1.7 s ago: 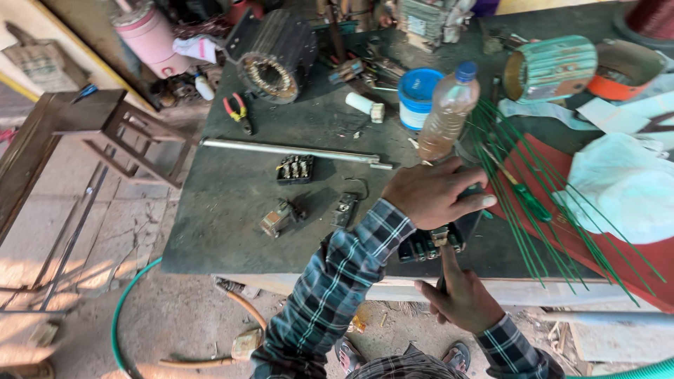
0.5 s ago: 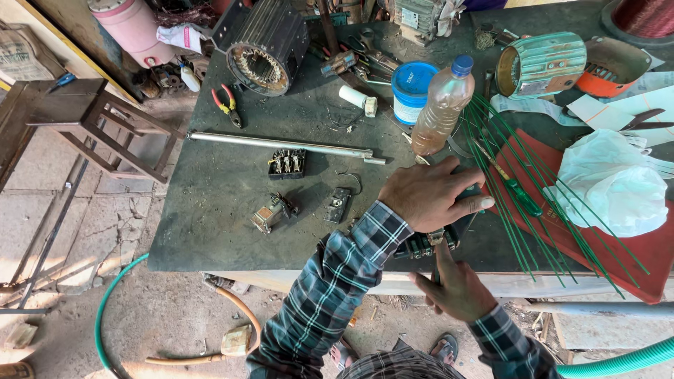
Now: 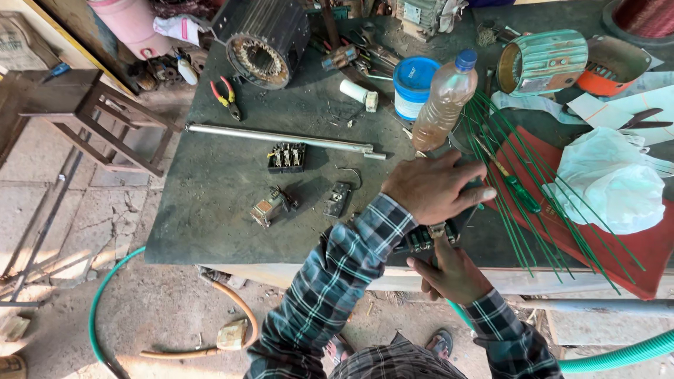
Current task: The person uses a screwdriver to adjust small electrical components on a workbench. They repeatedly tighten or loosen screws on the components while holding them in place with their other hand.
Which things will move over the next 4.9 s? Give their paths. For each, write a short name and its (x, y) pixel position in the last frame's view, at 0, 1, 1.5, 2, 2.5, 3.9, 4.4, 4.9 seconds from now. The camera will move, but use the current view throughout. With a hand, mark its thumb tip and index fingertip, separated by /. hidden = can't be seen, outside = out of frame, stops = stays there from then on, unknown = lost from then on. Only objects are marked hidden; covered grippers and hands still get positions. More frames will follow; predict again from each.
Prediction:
black electrical starter with terminals: (437, 224) (437, 224) (437, 222) (439, 225) (439, 229) (446, 209) (460, 217) (456, 216)
left hand: (491, 198)/(479, 178) (491, 198)/(479, 178) (490, 198)/(475, 181) (490, 195)/(477, 176) (492, 199)/(479, 178) (495, 175)/(493, 148) (513, 182)/(510, 155) (510, 183)/(513, 154)

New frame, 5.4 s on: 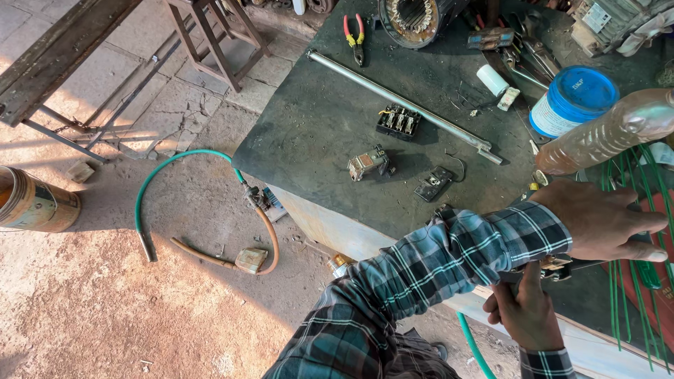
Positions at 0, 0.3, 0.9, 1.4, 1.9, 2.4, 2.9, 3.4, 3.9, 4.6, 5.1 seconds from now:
dark slim metal hand tool: (516, 286) (514, 287) (512, 287) (530, 305) (520, 296) (513, 297) (512, 290) (513, 281) (508, 281) (508, 284) (536, 322)
left hand: (650, 260)/(657, 228) (646, 259)/(652, 227) (647, 259)/(650, 227) (651, 257)/(636, 230) (651, 259)/(640, 226) (650, 261)/(640, 228) (652, 262)/(639, 230) stops
right hand: (495, 279)/(528, 247) (487, 282)/(521, 240) (486, 284)/(521, 241) (507, 295)/(533, 264) (496, 292)/(530, 251) (482, 290)/(530, 241) (486, 287)/(529, 241) (487, 288)/(529, 240) (485, 287)/(523, 240) (485, 284)/(522, 242) (516, 327)/(536, 285)

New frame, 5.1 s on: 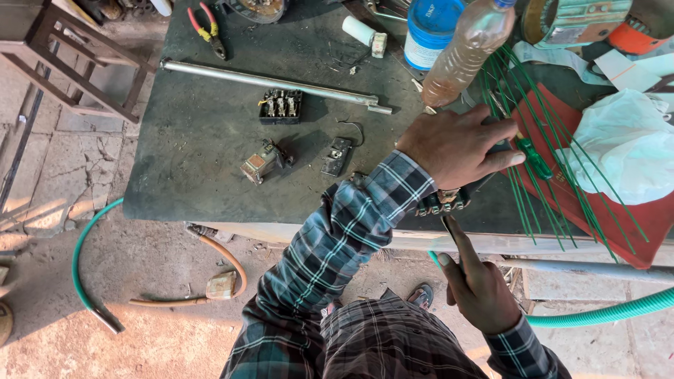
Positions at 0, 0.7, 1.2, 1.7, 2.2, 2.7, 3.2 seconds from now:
dark slim metal hand tool: (456, 247) (468, 219) (457, 219) (458, 228) (456, 224) (454, 216) (456, 224)
right hand: (440, 260)/(448, 213) (449, 234)/(466, 192) (437, 230)/(452, 178) (433, 235)/(459, 186) (431, 232)/(454, 180) stops

